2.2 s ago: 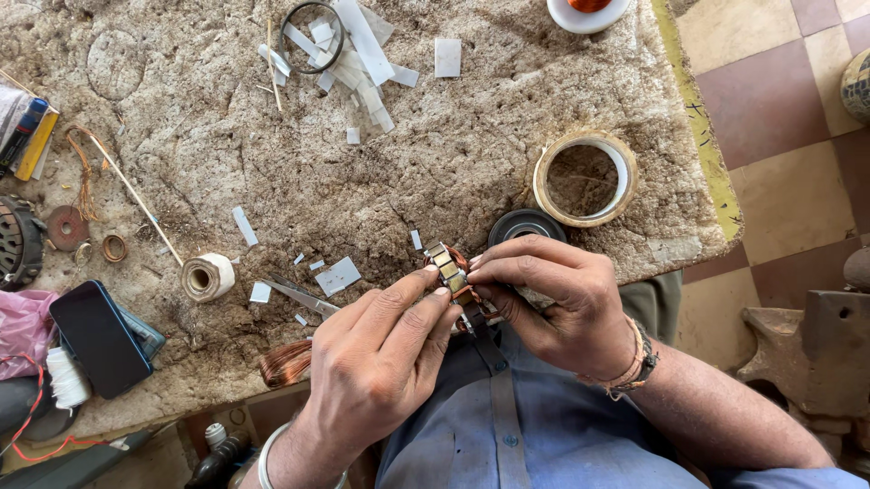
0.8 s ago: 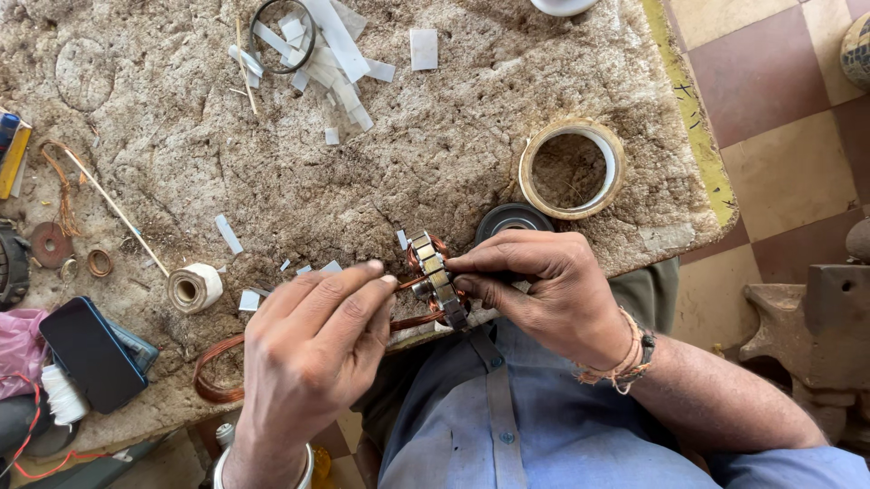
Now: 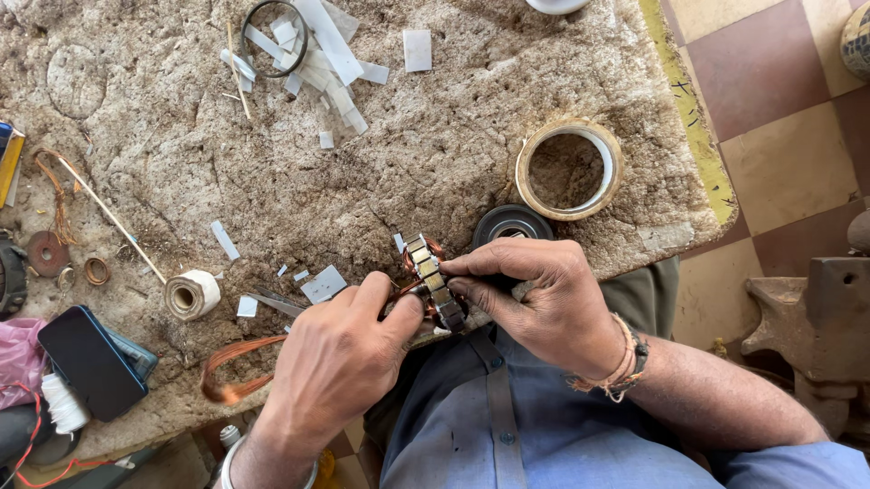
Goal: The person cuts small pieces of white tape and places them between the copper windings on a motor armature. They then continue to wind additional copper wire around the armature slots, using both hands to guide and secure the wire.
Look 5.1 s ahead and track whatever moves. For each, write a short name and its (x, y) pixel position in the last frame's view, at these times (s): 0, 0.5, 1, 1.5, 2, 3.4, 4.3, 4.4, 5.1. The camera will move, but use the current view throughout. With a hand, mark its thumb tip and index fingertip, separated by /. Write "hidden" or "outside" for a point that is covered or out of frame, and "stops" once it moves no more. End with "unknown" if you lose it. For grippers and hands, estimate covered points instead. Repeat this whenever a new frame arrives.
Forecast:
motor armature with metal shaft: (434, 281) (436, 282) (438, 282) (423, 251) (409, 249) (415, 282) (423, 279) stops
looped bundle of copper wire: (231, 367) (223, 353) (213, 357) (210, 364) (210, 377) (245, 383) (232, 318) (231, 309) (227, 332)
left hand: (404, 323)/(402, 313) (400, 329)/(402, 315) (397, 314)/(396, 315) (401, 318)/(405, 303) (365, 326)/(358, 309) (389, 317)/(373, 304) (391, 329)/(384, 316) (400, 334)/(388, 318) (401, 334)/(404, 316)
right hand: (459, 288)/(448, 266) (522, 314)/(502, 284) (673, 124)/(678, 107) (425, 330)/(384, 290) (409, 327)/(386, 304) (428, 313)/(443, 269) (442, 314)/(453, 271) (446, 311)/(455, 271) (463, 304)/(457, 277)

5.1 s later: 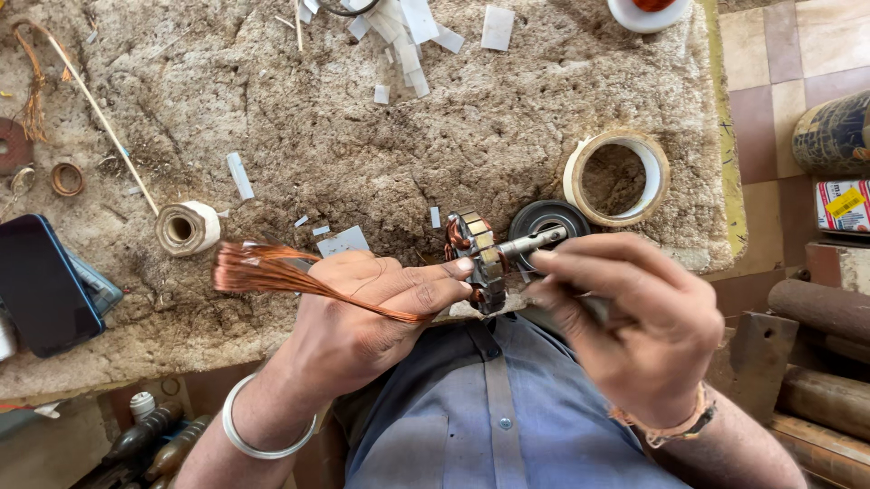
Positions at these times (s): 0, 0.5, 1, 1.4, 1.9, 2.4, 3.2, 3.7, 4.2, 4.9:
looped bundle of copper wire: (265, 270) (269, 301) (354, 303) (407, 238) (406, 243) (412, 225) (412, 235) (412, 240) (414, 241) (414, 227)
left hand: (444, 306)/(458, 287) (432, 303)/(442, 278) (452, 321)/(469, 286) (463, 317)/(481, 294) (458, 330)/(482, 301) (472, 320)/(480, 296) (451, 324)/(485, 295) (447, 327)/(475, 295) (436, 324)/(463, 294) (433, 326)/(476, 285)
right hand: (527, 285)/(534, 256) (439, 332)/(422, 300) (498, 324)/(509, 307) (549, 290)/(556, 270) (521, 323)/(513, 296) (529, 297)/(526, 284) (530, 292)/(520, 278) (532, 292)/(519, 280) (543, 278)/(525, 273) (536, 290)/(532, 270)

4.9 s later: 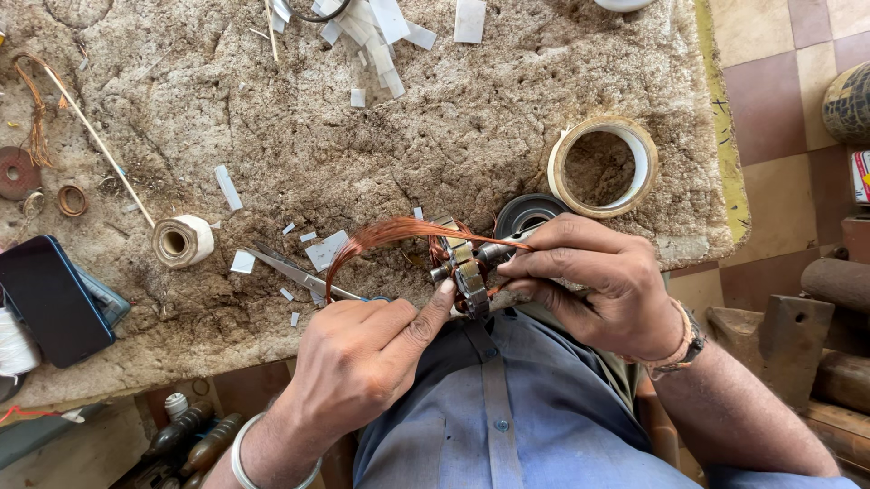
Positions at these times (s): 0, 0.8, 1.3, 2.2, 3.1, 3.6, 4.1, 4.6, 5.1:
looped bundle of copper wire: (390, 230) (383, 244) (386, 234) (388, 246) (383, 249) (388, 254) (389, 240) (383, 246) (377, 256)
right hand: (519, 287)/(511, 267) (516, 297)/(510, 271) (512, 271)/(504, 262) (505, 268)/(508, 252) (503, 297)/(505, 273) (510, 302)/(503, 289) (503, 290)/(496, 275) (507, 281)/(500, 259) (501, 275)/(500, 251)

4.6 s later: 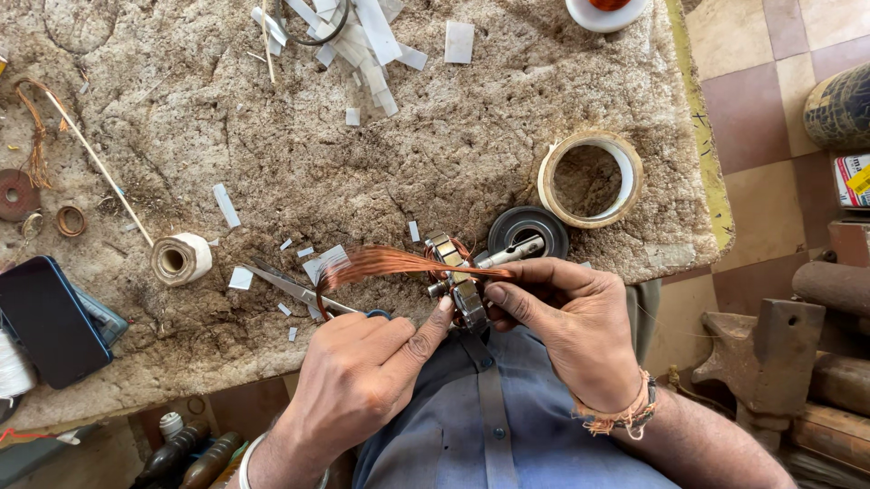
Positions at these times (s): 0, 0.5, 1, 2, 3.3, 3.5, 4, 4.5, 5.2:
looped bundle of copper wire: (379, 261) (373, 271) (349, 296) (305, 315) (306, 298) stops
left hand: (411, 349)/(452, 302) (421, 346)/(444, 304) (440, 311)/(459, 269) (445, 299)/(444, 275) (448, 288)/(441, 271) (449, 294)/(448, 275) (452, 298)/(447, 275) (448, 287)/(442, 271) (442, 293)/(441, 273)
right hand: (500, 292)/(493, 271) (495, 286)/(493, 263) (496, 292)/(498, 268) (494, 290)/(491, 266) (486, 282)/(478, 262) (488, 287)/(481, 268) (484, 288)/(480, 271) (482, 295)/(478, 272) (479, 284)/(479, 273)

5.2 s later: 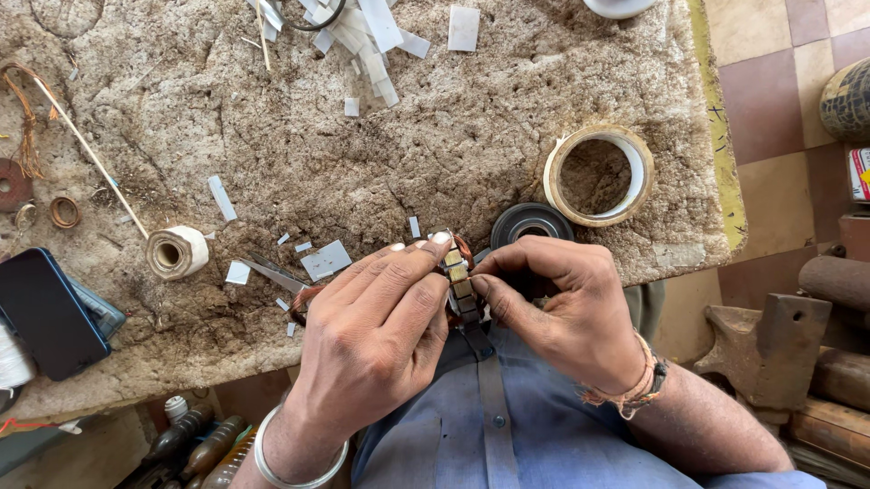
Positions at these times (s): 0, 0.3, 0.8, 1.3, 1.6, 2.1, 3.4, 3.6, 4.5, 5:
motor armature with metal shaft: (461, 281) (462, 281) (461, 283) (457, 291) (455, 298) (445, 291) (455, 285) (452, 282) (445, 274) (444, 273)
looped bundle of copper wire: (302, 302) (309, 298) (301, 300) (292, 316) (282, 325) (291, 330) (308, 331) (310, 331) (316, 333) (329, 352)
left hand: (442, 295)/(441, 275) (437, 295)/(436, 274) (436, 306)/(430, 287) (421, 320)/(426, 294) (407, 325)/(419, 305) (405, 326)/(404, 306) (439, 369)/(431, 303) (431, 354)/(431, 298) (416, 354)/(398, 329) (423, 333)/(414, 310)
right hand: (481, 284)/(482, 273) (486, 293)/(481, 274) (487, 293)/(489, 272) (451, 334)/(478, 285) (449, 331)/(470, 294) (445, 327)/(461, 302) (462, 327)/(483, 285) (457, 335)/(468, 299) (437, 318)/(427, 297) (441, 323)/(426, 300)

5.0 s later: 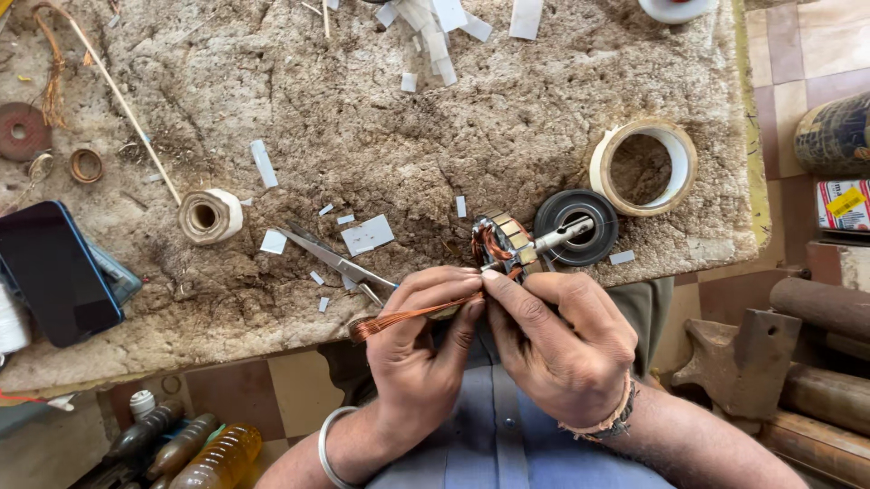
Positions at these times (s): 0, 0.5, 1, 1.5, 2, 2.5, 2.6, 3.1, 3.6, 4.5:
looped bundle of copper wire: (387, 319) (369, 296) (392, 316) (363, 347) (364, 335) (439, 273) (457, 244) (475, 230) (479, 226) (473, 281)
left hand: (481, 305)/(475, 281) (405, 300)/(415, 283) (468, 314)/(463, 274) (471, 313)/(505, 308) (492, 318)/(504, 297) (502, 315)/(509, 292) (499, 314)/(512, 289) (497, 311)/(520, 285) (508, 310)/(515, 288) (508, 309)/(511, 290)
right hand: (497, 297)/(493, 269) (487, 294)/(488, 272) (490, 300)/(493, 275) (495, 319)/(501, 309) (503, 314)/(498, 315) (529, 300)/(543, 290) (542, 295)/(553, 286) (548, 310)/(549, 292) (549, 300)/(555, 290) (585, 293)/(553, 279)

